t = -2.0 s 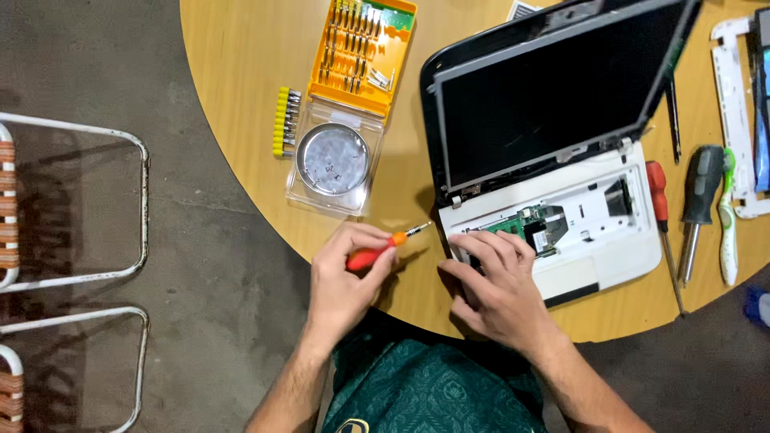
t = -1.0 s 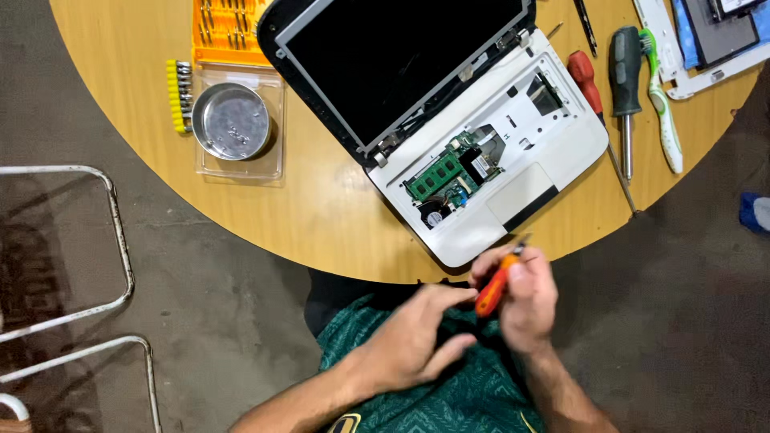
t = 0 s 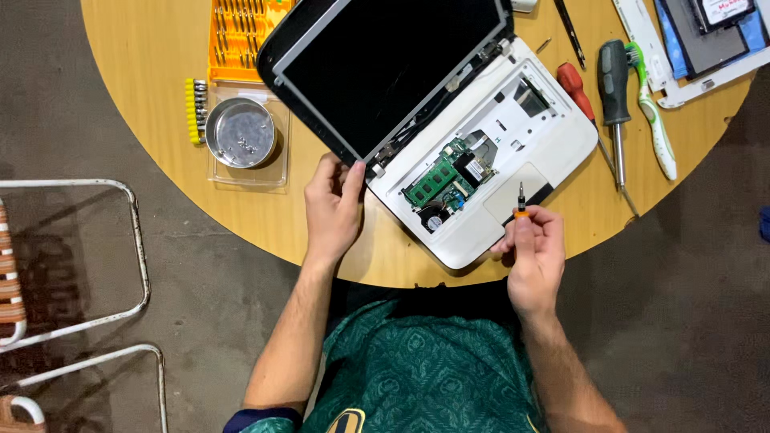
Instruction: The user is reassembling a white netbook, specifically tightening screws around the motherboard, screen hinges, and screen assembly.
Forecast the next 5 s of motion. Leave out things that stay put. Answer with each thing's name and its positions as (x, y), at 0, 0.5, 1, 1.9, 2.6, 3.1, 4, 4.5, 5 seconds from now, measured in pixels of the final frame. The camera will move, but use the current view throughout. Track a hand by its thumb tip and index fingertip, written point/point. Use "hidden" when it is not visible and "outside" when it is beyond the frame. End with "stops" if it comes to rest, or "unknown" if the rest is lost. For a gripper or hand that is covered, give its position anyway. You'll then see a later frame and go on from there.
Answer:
small red and orange precision screwdriver: (521, 224) (493, 264) (468, 261) (460, 260) (466, 254) (466, 247) (441, 264) (435, 275) (429, 278)
white netbook with black screen: (439, 111) (427, 112) stops
left hand: (353, 170)/(354, 161) (366, 188)/(353, 184) (381, 194)/(354, 193) (382, 189)/(353, 197) (375, 191)/(351, 200) (375, 190)/(354, 197) (372, 193)/(353, 200) (373, 190)/(352, 204) (374, 189)/(355, 198)
right hand: (525, 219)/(521, 213) (480, 263)/(487, 245) (451, 260)/(464, 253) (439, 247)/(456, 256) (451, 236)/(462, 256) (454, 222)/(464, 252) (435, 236)/(440, 266) (428, 249)/(435, 275) (422, 256)/(431, 279)

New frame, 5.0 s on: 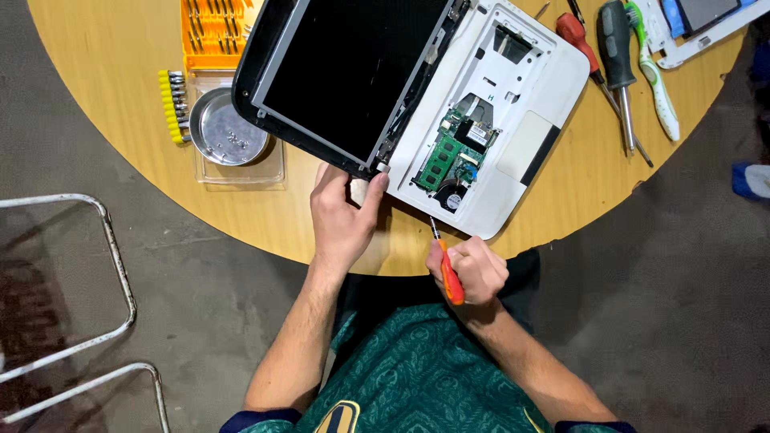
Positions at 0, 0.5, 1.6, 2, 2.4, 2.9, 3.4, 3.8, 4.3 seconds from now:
small red and orange precision screwdriver: (446, 262) (445, 261) (452, 263) (491, 252) (484, 242) (481, 270) (480, 269) (480, 263) (478, 257)
white netbook with black screen: (427, 87) (428, 90) (423, 92) (427, 89) (428, 86) (427, 86) (417, 96) stops
left hand: (383, 175)/(362, 186) (385, 186)/(363, 187) (386, 192)/(360, 188) (394, 198)/(377, 197) (430, 207)/(432, 201) (437, 208)/(435, 206) (459, 205)/(452, 209) (405, 249)/(407, 231) (396, 208)/(362, 188)
right hand: (436, 241)/(448, 263) (433, 243)/(447, 263) (431, 247)/(450, 258) (455, 248)/(458, 233) (451, 246)/(455, 229) (453, 278)/(451, 251) (462, 263)/(472, 253) (465, 258)/(476, 247) (465, 248)/(472, 243)

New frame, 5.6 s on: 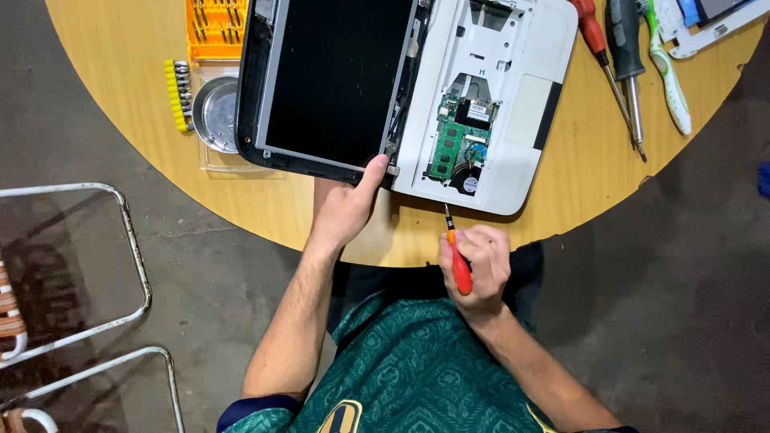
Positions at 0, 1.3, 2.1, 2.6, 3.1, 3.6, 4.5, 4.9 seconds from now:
small red and orange precision screwdriver: (456, 250) (470, 247) (468, 245) (456, 252) (446, 251) (495, 225) (476, 203) (471, 205)
left hand: (399, 148)/(388, 169) (404, 154)/(390, 201) (405, 188)/(388, 199) (402, 175)/(384, 173) (400, 191)/(386, 183) (401, 170)/(384, 189) (440, 204)/(395, 220) (438, 204)/(399, 213)
right hand: (443, 238)/(453, 245) (456, 232)/(462, 234) (450, 229)/(459, 234) (442, 239)/(451, 244) (427, 248)/(446, 234) (451, 225)/(459, 225) (452, 202)/(460, 205) (454, 205)/(455, 208)

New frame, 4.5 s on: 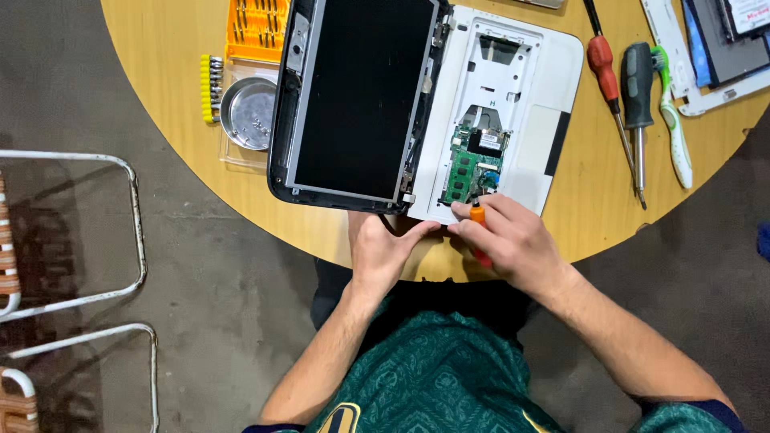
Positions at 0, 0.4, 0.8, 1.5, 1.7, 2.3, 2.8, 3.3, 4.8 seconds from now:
small red and orange precision screwdriver: (479, 229) (475, 229) (485, 256) (466, 267) (467, 267) (448, 267) (449, 265) (443, 263) (476, 263)
white netbook with black screen: (428, 111) (428, 109) (432, 108) (429, 114) (430, 114) (431, 115) (435, 110) (432, 111) (461, 109)
left hand: (444, 224)/(399, 233) (442, 224)/(404, 227) (425, 233)/(393, 199) (441, 205)/(424, 191) (440, 205)/(423, 196) (428, 202)/(420, 219) (427, 202)/(420, 213) (432, 200)/(421, 205) (439, 176)/(450, 202)
right hand: (457, 224)/(463, 228) (458, 227)/(459, 230) (448, 273)/(450, 240) (448, 257)/(457, 249) (449, 256)/(459, 253) (431, 252)/(440, 254) (434, 264)/(445, 257) (427, 261)/(441, 252) (457, 254)/(479, 233)

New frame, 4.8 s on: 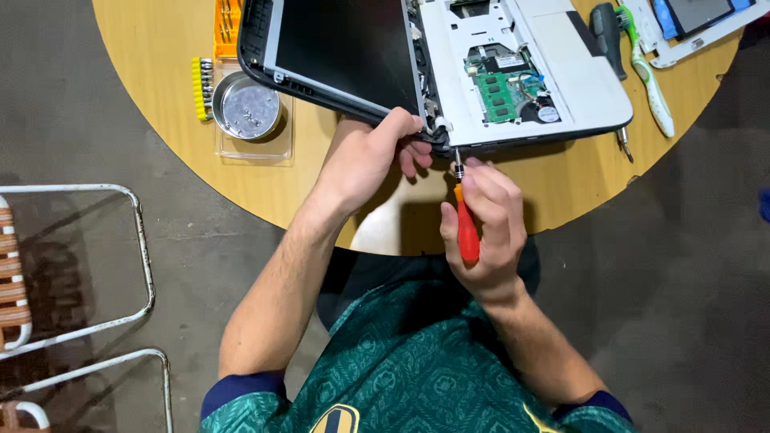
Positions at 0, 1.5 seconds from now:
small red and orange precision screwdriver: (463, 208) (542, 208)
left hand: (417, 125)/(433, 155) (410, 140)/(423, 168)
right hand: (444, 203)/(462, 177) (472, 202)/(492, 194)

